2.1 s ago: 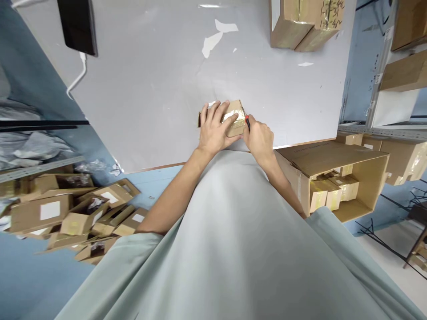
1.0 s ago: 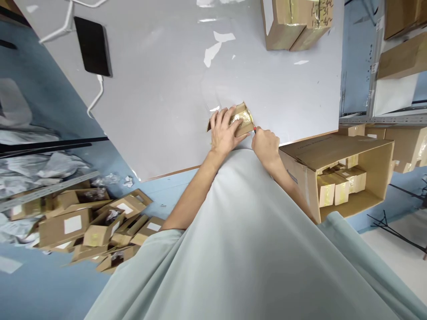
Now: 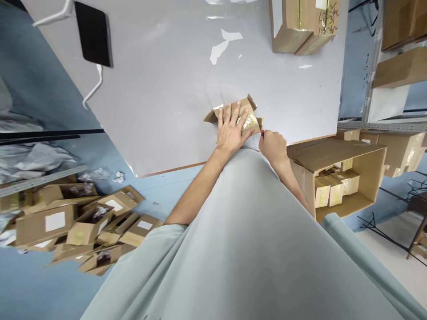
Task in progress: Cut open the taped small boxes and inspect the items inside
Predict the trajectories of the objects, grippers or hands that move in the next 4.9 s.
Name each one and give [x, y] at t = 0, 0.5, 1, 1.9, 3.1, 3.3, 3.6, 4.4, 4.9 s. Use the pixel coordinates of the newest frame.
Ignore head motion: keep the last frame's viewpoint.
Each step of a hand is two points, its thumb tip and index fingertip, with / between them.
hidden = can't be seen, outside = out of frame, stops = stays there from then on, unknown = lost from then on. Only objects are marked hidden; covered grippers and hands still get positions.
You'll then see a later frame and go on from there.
small taped cardboard box: [240, 116] [239, 123] [238, 121] [223, 128] [224, 126] [224, 126] [222, 128] [225, 127] [227, 139]
red and black utility knife: [262, 133] [281, 123] [279, 130] stops
flat orange packet with landscape picture: hidden hidden hidden hidden hidden hidden hidden [227, 125] [216, 115]
left hand: [257, 129]/[250, 110] [226, 143]/[211, 126] [216, 138]/[220, 138] [212, 138]/[213, 136] [230, 138]/[232, 130] [237, 137]/[239, 131] [241, 136]/[240, 136] [230, 135]/[236, 137] [210, 122]/[215, 121]
right hand: [264, 135]/[264, 134] [280, 125]/[284, 120] [252, 118]/[254, 107] [246, 133]/[247, 116] [243, 119]/[242, 109] [247, 126]/[244, 116] [247, 135]/[244, 125] [247, 131]/[244, 125] [249, 132]/[240, 120]

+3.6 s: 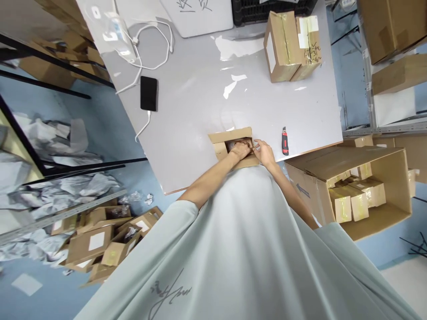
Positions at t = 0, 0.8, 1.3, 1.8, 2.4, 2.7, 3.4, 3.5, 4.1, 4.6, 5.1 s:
flat orange packet with landscape picture: hidden [237, 143] [227, 133] [193, 127] [185, 146] [201, 151] [228, 127] [232, 125] [250, 124] [252, 123] [238, 117]
white foam wrapping sheet: [239, 146] [242, 144] [235, 144] [240, 143] [231, 151] hidden hidden hidden [243, 153] stops
left hand: [250, 151]/[249, 151] [240, 150]/[245, 152] [222, 139]/[226, 139] [180, 140]/[186, 138] [165, 160]/[171, 157] [168, 158]/[173, 155] [226, 150]/[227, 145] [231, 148]/[230, 146] [240, 141]/[238, 141] [239, 140]/[233, 131] [240, 137]/[239, 137]
right hand: [255, 149]/[252, 141] [255, 145]/[252, 140] [255, 145]/[247, 136] [258, 141]/[250, 139] [236, 149]/[233, 146] [228, 145]/[223, 142] [242, 144]/[239, 133] [247, 142]/[242, 132] [248, 143]/[249, 124] [266, 129]/[260, 119] [261, 132]/[257, 118]

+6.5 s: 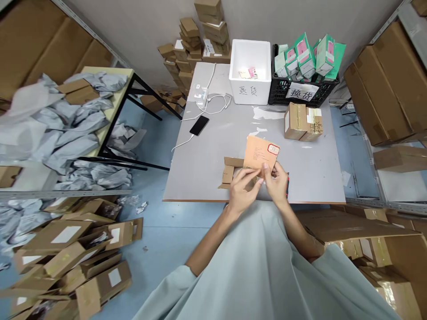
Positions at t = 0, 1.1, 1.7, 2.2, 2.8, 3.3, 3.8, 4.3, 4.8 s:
flat orange packet with landscape picture: [261, 156] [255, 161] [256, 173] [255, 168] [255, 173] [256, 163] [269, 162] [242, 160] [252, 171]
left hand: [259, 178]/[260, 169] [244, 166]/[237, 155] [241, 169]/[242, 172] [242, 170]/[244, 163] [244, 167]/[244, 171] [255, 176]/[251, 163] [272, 181]/[265, 170] [253, 167]/[256, 167] [244, 172]/[245, 171]
right hand: [264, 164]/[263, 171] [264, 165]/[260, 162] [263, 169]/[263, 171] [268, 170]/[265, 168] [268, 166]/[266, 176] [258, 169]/[259, 167] [259, 167]/[259, 165] [248, 174]/[244, 168] [260, 167]/[257, 169]

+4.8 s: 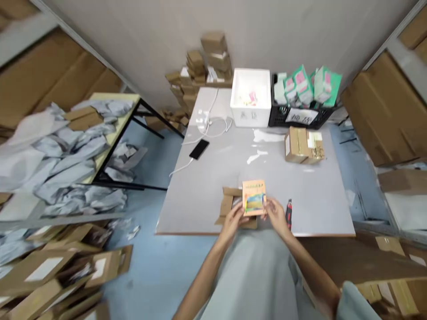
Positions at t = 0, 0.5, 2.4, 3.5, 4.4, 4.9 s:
small taped cardboard box: [235, 207] [235, 207] [111, 261] [134, 257] stops
flat orange packet with landscape picture: [254, 197] [256, 101] stops
white foam wrapping sheet: [240, 208] [240, 208] [20, 318] hidden hidden hidden
taped cardboard box with handwriting: [316, 147] [316, 147] [316, 147] [316, 147] [318, 146] [289, 198]
left hand: [246, 206]/[247, 201] [213, 96]/[203, 81] outside [213, 208]/[219, 204] [294, 189]/[287, 189] [256, 186]/[255, 186]
right hand: [264, 201]/[260, 200] [262, 115]/[264, 108] [44, 281]/[69, 273] [258, 217]/[256, 218] [304, 161]/[313, 154] [289, 213]/[294, 202]

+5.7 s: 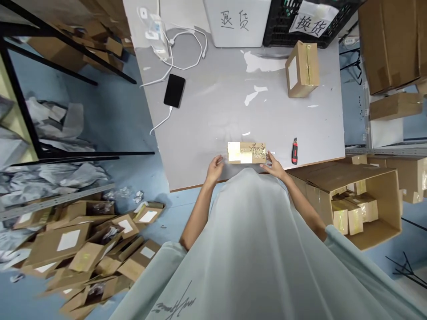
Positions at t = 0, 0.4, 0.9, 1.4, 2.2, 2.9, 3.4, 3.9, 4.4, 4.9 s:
taped cardboard box with handwriting: [247, 153] [250, 149] [256, 153] [301, 156] [326, 165] [260, 153] [257, 149] [257, 148] [254, 153] [266, 152]
left hand: [226, 162]/[223, 154] [236, 159]/[233, 153] [240, 162]/[235, 157] [259, 152]/[259, 148] [275, 158]/[272, 154] [238, 161]/[236, 156] [240, 160]/[237, 155] [242, 162]/[239, 159] [234, 156]/[231, 153] [241, 151]/[243, 153]
right hand: [259, 165]/[265, 149] [258, 161]/[261, 151] [260, 160]/[262, 154] [287, 162]/[288, 159] [306, 165]/[302, 160] [278, 154]/[275, 150] unknown

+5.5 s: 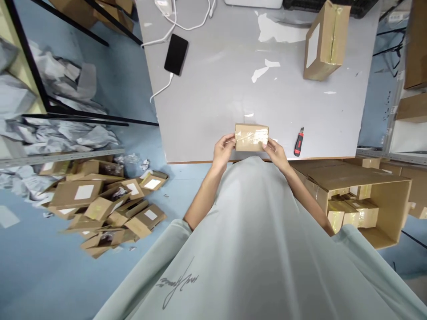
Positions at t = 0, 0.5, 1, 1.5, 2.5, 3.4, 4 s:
red and black utility knife: [299, 141] [299, 141] [299, 141] [299, 141] [299, 141] [298, 141] [269, 121]
taped cardboard box with handwriting: [252, 137] [256, 129] [272, 131] [247, 131] [279, 115] [279, 115] [235, 132]
taped cardboard box with white label: [326, 41] [326, 41] [326, 41] [326, 41] [320, 48] [341, 54] [341, 54]
left hand: [235, 139]/[235, 135] [238, 136]/[238, 131] [250, 137]/[251, 135] [223, 139]/[221, 136] [309, 72]/[309, 66] [245, 110]/[242, 106] [232, 140]/[228, 124]
right hand: [263, 144]/[260, 137] [266, 143]/[268, 132] unknown

